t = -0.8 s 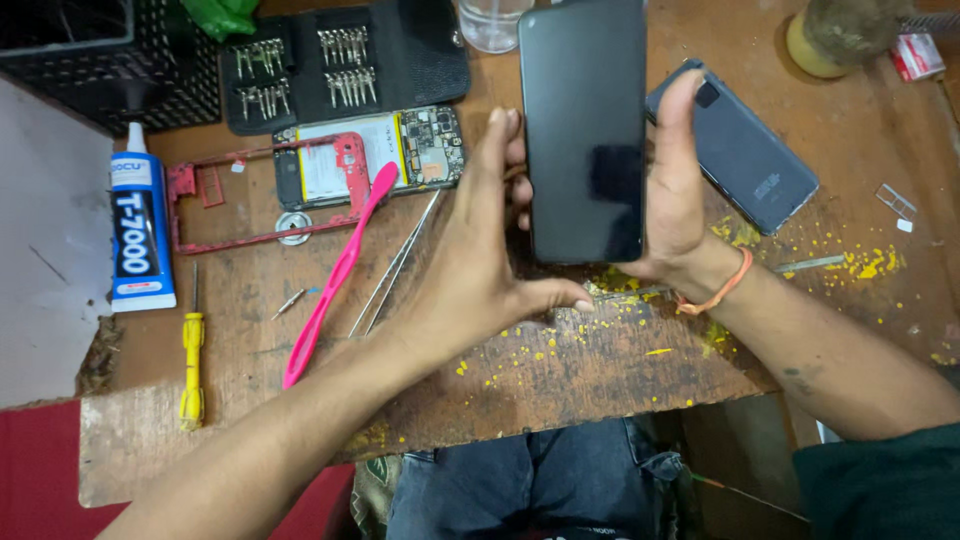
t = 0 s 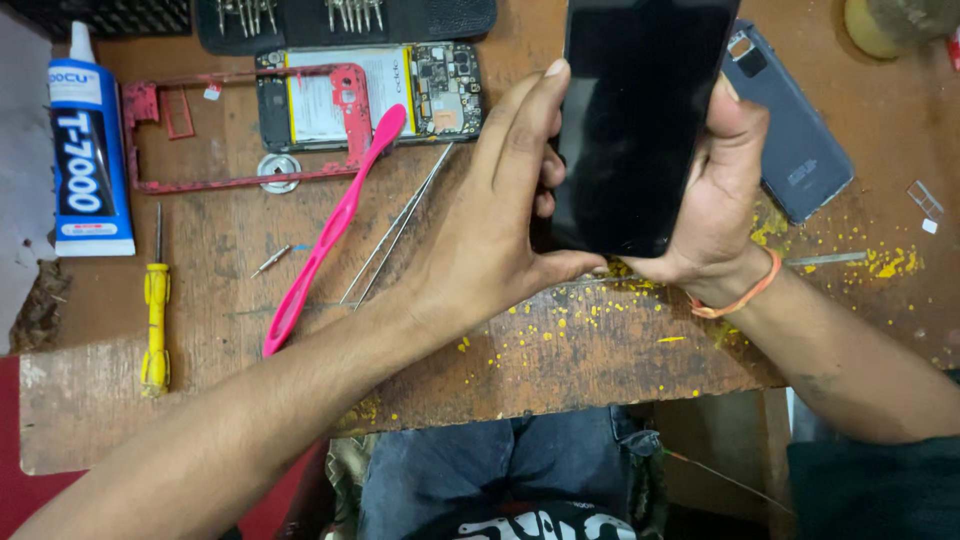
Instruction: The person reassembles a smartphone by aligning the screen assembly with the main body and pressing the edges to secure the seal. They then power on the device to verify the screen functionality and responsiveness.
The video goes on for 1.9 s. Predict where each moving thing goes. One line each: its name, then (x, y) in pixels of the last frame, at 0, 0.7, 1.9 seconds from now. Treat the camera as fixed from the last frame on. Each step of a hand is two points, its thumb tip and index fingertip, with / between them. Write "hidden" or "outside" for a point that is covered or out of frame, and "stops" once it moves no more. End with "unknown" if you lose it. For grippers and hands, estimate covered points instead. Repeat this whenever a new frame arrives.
black touchscreen smartphone: (636, 108) (644, 107) (854, 319)
left hand: (595, 273)/(557, 70) (593, 277)/(552, 76) (655, 408)/(691, 390)
right hand: (731, 82)/(597, 101) (742, 83)/(597, 105) outside/(788, 217)

